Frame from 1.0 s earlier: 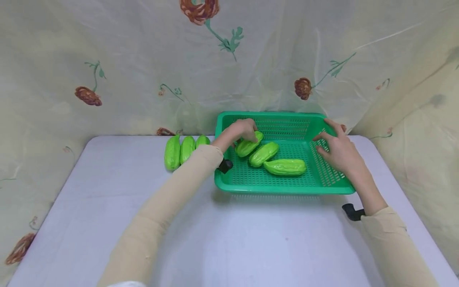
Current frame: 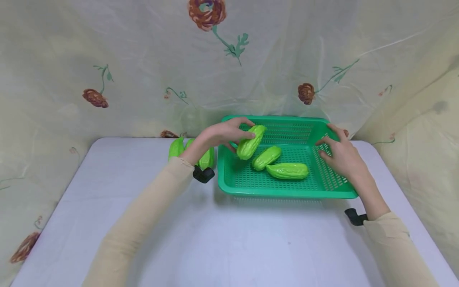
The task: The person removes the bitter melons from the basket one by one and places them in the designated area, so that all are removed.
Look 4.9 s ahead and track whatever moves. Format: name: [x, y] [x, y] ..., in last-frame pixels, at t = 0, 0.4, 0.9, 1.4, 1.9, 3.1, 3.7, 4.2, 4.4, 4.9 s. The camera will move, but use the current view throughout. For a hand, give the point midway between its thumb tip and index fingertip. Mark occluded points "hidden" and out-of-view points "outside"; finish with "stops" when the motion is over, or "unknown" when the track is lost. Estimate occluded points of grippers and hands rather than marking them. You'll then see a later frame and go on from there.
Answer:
green bitter melon: [251, 142] [244, 143] [211, 140] [170, 140] [159, 153] [162, 157] stops
left hand: [259, 131] [252, 132] [217, 129] [177, 128] [166, 140] [167, 144] [165, 136] [179, 120] [193, 117] [224, 115]

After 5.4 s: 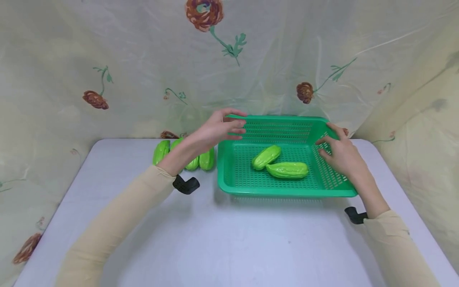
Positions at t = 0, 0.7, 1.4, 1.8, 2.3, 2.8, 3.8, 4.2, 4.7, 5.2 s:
green bitter melon: [266, 158] [266, 158] [266, 158] [266, 158] [267, 158] [268, 154] [247, 136] [224, 136] [192, 140] [162, 141]
left hand: [250, 121] [266, 119] [275, 135] [276, 143] [275, 147] [277, 143] [253, 124] [229, 125] [200, 129] [170, 129]

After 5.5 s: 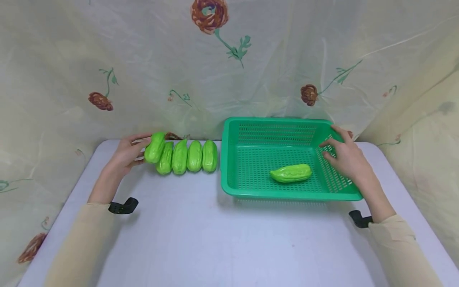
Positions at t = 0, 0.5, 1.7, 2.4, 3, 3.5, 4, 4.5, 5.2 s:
green bitter melon: [155, 148] [149, 156] stops
left hand: [161, 136] [155, 144] [163, 132] [189, 132] [214, 129] [244, 127] [268, 134] [281, 133] [289, 145]

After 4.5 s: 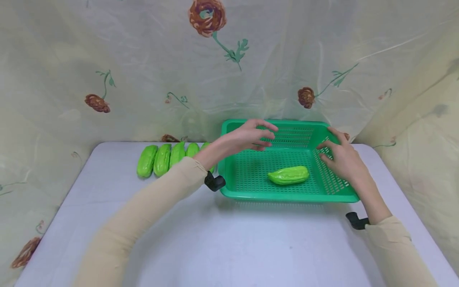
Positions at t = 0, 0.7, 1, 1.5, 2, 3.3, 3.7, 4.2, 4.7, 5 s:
green bitter melon: [289, 175] [289, 175] [289, 175] [288, 175] [286, 168] [260, 138] [221, 130] [180, 134] [148, 140] [134, 147]
left hand: [278, 135] [286, 147] [288, 163] [287, 169] [284, 163] [255, 138] [218, 133] [180, 137] [151, 145] [142, 150]

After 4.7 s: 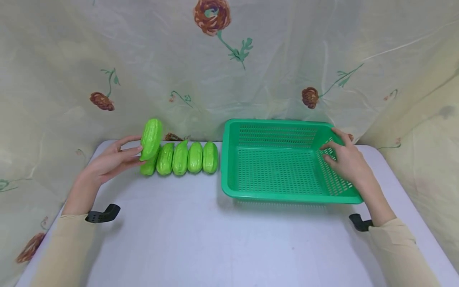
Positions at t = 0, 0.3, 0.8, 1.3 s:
green bitter melon: [151, 139] [138, 145] [135, 156] [135, 158]
left hand: [155, 144] [145, 149] [141, 156] [139, 159]

